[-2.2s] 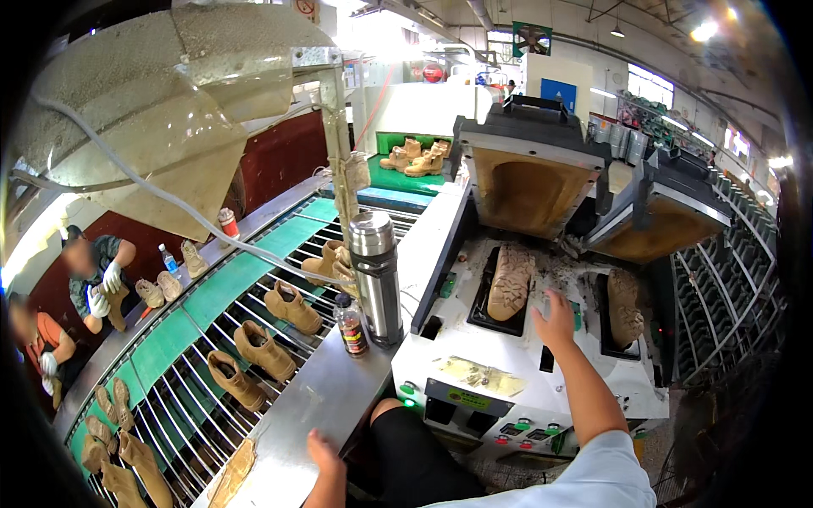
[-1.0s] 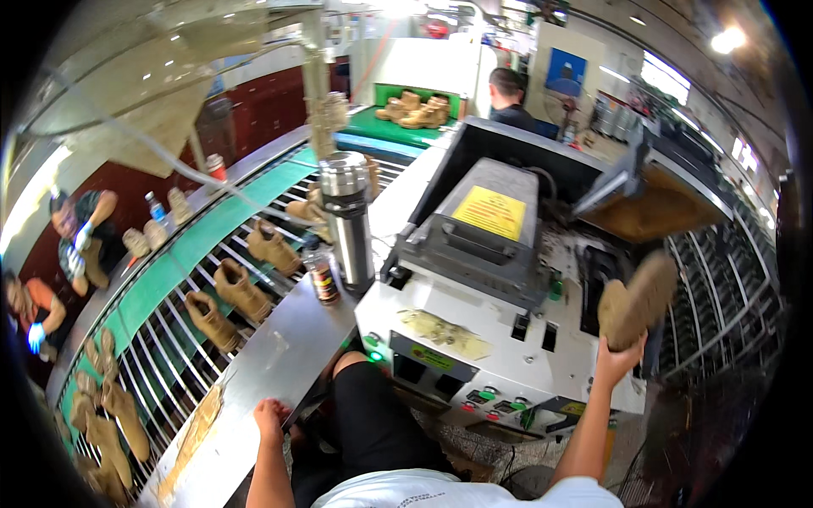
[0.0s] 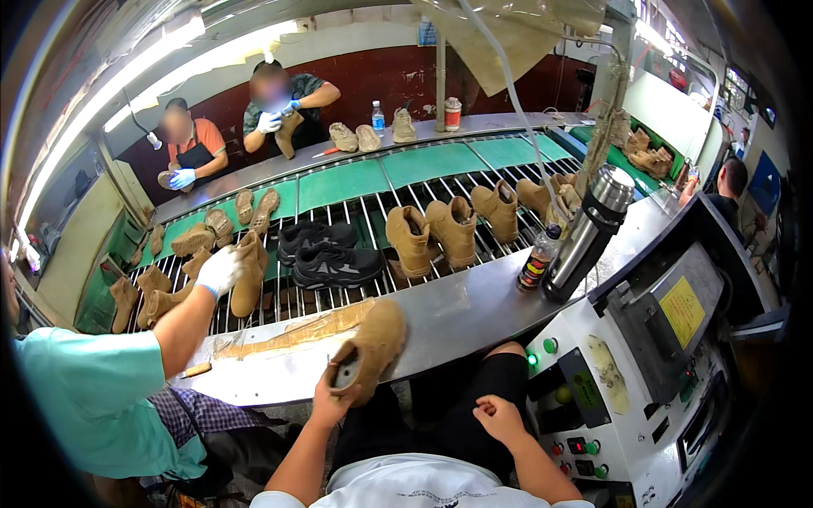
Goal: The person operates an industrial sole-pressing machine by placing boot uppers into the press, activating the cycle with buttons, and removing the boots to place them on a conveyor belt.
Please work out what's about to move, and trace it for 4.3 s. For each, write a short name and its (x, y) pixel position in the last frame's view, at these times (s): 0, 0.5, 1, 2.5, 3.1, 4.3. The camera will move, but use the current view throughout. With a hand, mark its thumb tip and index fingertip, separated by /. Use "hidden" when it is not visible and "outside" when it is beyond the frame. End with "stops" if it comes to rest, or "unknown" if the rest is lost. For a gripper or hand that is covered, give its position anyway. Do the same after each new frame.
tan suede boot: (368, 351) (318, 355) (272, 292) (303, 269) stops
tan suede boot: (193, 239) (193, 239) (193, 239) (193, 239) (195, 233) (222, 234)
left hand: (357, 386)/(341, 365) (300, 374)/(303, 361) (274, 292)/(260, 287) (245, 256)/(239, 250) (216, 230)/(203, 250) (201, 273)/(219, 259)
right hand: (475, 412)/(478, 405) (484, 413)/(486, 412) (486, 413)/(488, 412) (408, 336)/(409, 334) (417, 346)/(420, 345) (398, 331)/(398, 328)

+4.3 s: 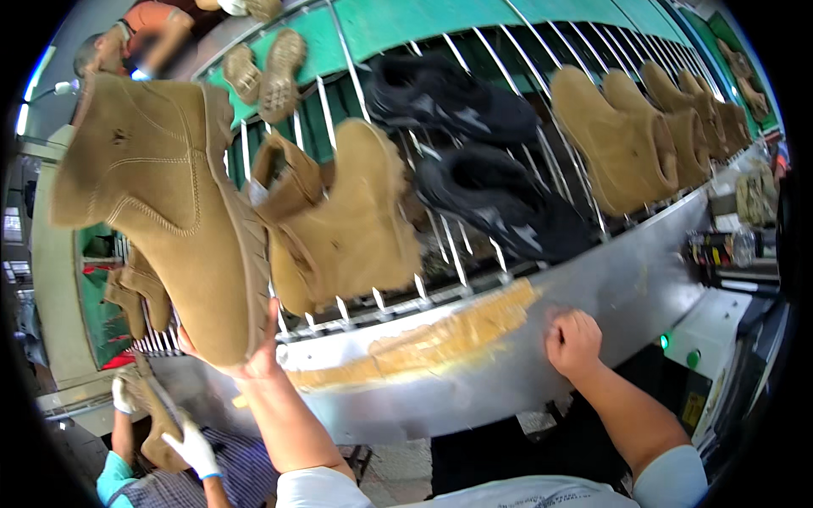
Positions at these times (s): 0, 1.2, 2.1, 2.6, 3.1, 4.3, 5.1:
tan suede boot: (178, 210) (620, 465) (679, 462) (685, 471) hidden (726, 433) (726, 433)
left hand: (178, 349)/(194, 292) (664, 398)/(659, 401) (673, 465)/(694, 456) (686, 472)/(693, 467) (689, 418)/(686, 416) (649, 378)/(647, 376) (651, 360)/(649, 355)
right hand: (555, 327)/(558, 327) (637, 463)/(629, 460) (681, 463)/(681, 454) (674, 492)/(690, 454) unknown

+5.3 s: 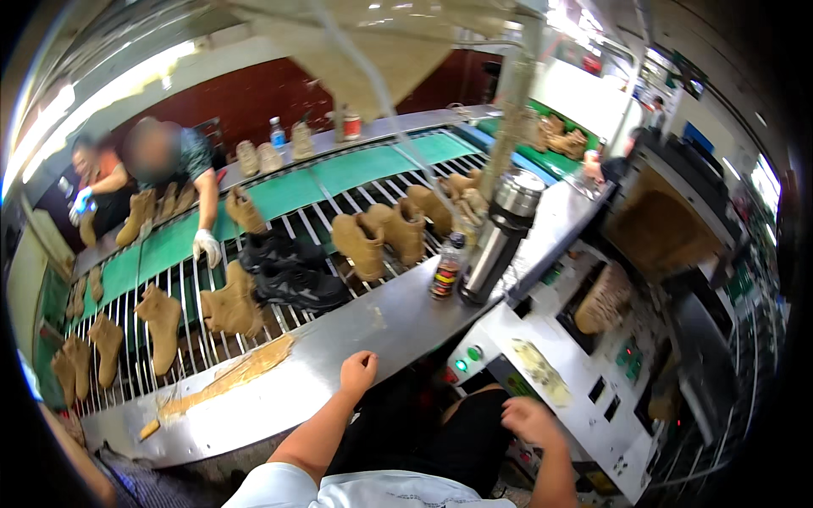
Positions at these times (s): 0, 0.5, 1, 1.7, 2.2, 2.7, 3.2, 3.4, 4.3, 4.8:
tan suede boot: (602, 298) (602, 301) (628, 289) (255, 380) (187, 323) (201, 305) (214, 305) stops
tan suede boot: (245, 211) (245, 211) (245, 211) (245, 211) (245, 211) (245, 211) (245, 211) (240, 203) (293, 274) (487, 385)
left hand: (377, 358)/(378, 359) (372, 360)/(372, 361) (375, 356)/(375, 356) (238, 420)/(247, 393) (191, 335)/(186, 328) (212, 321)/(195, 313) (266, 214)/(258, 203) (268, 209)/(259, 199) (289, 266)/(273, 271) (403, 416)/(400, 408)
right hand: (515, 418)/(516, 412) (594, 291)/(610, 289) (648, 278)/(663, 270) (385, 419)/(379, 395) (389, 395)/(389, 387) (363, 360)/(364, 356) (344, 348)/(350, 346) (341, 349)/(347, 348) (372, 307)/(334, 306) (507, 407)/(501, 372)

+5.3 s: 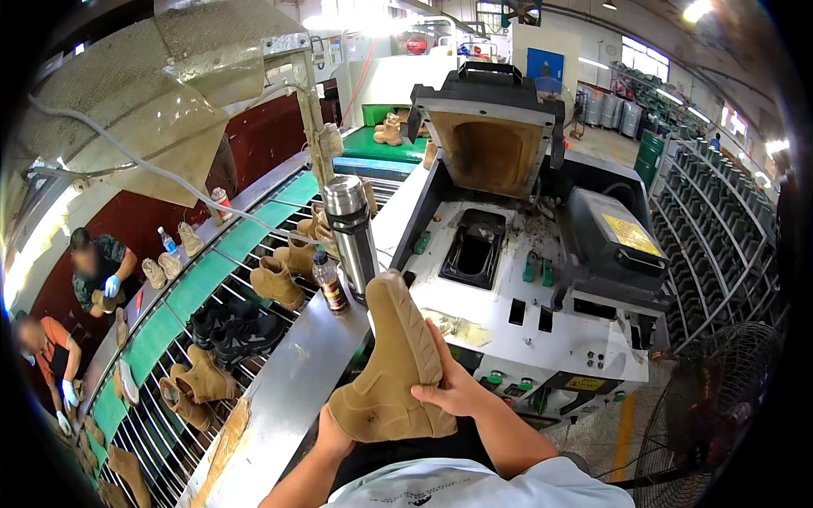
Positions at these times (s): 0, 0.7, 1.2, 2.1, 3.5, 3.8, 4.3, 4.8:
tan suede boot: hidden (599, 263) (599, 263) (599, 263) (596, 298) (350, 367) (167, 444) (181, 414)
tan suede boot: (391, 368) (481, 250) (490, 241) (477, 238) hidden hidden hidden hidden
left hand: (370, 402)/(368, 386) (319, 386)/(320, 385) (307, 400)/(308, 400) (359, 352)/(384, 353) (427, 411)/(428, 396) (319, 420)/(337, 385) (175, 464)/(173, 456) (193, 425)/(181, 424)
right hand: (414, 395)/(430, 321) (488, 254)/(525, 212) (479, 223)/(513, 198) (587, 292)/(596, 280) (578, 344)/(607, 313) (389, 428)/(389, 375) (405, 424)/(401, 415) (445, 400)/(443, 395)

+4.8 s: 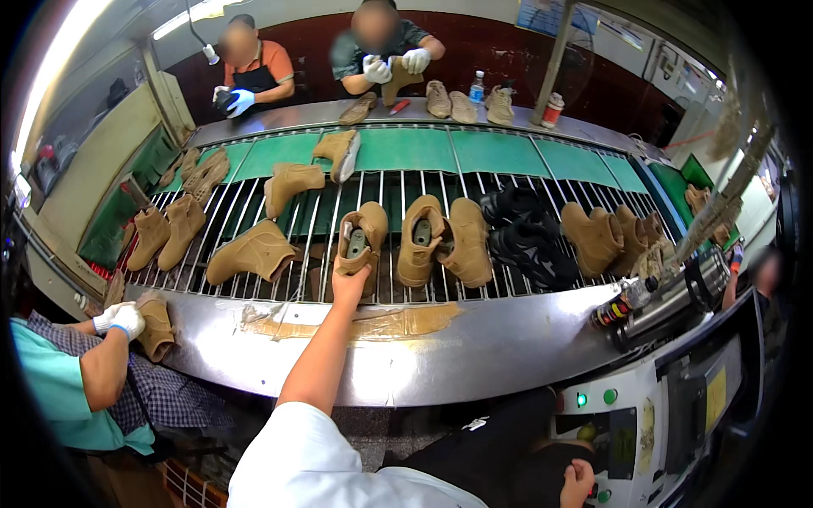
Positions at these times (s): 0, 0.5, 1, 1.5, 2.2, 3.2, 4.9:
tan suede boot: (291, 185) (291, 185) (297, 179) (286, 208) outside (585, 440) hidden
left hand: (364, 266)/(347, 250) (316, 252)/(310, 229) (281, 208)/(266, 201) (252, 235)/(255, 229) (517, 433)/(509, 439) (535, 444)/(538, 419) (495, 432)/(493, 432)
right hand: (568, 467)/(572, 462) (445, 379)/(448, 370) (415, 359)/(422, 363) (409, 353)/(417, 357) (544, 493)/(520, 484) (571, 440)/(549, 419) unknown

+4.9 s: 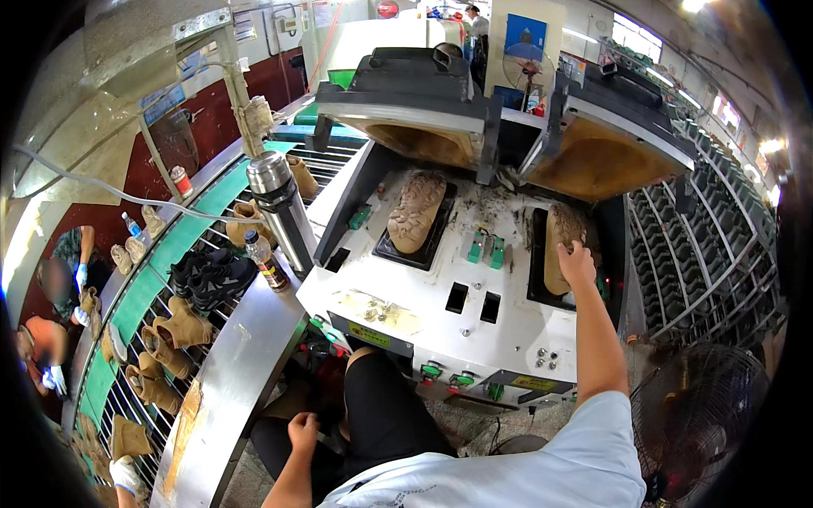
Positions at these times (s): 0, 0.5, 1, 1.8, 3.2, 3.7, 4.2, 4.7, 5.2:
tan suede boot: (415, 211) (415, 211) (415, 211) (431, 195) (151, 404) (153, 396) stops
tan suede boot: hidden (126, 463) (126, 463) (126, 463) (126, 463) (126, 463) (126, 463) (133, 456) (176, 433)
left hand: (313, 416)/(316, 417) (466, 389)/(466, 391) (294, 379)/(298, 381) (242, 405)/(245, 408) (159, 403)/(147, 402) (157, 455)/(145, 451) (152, 477)/(133, 462) (133, 470)/(123, 467) (199, 459)/(209, 439)
right hand: (559, 254)/(577, 243) (583, 398)/(574, 402) (411, 356)/(422, 348) (437, 174)/(466, 157) (282, 433)/(281, 429) (234, 425)/(235, 421) (232, 428)/(235, 426) (227, 428)/(231, 426) (197, 412)/(183, 412)

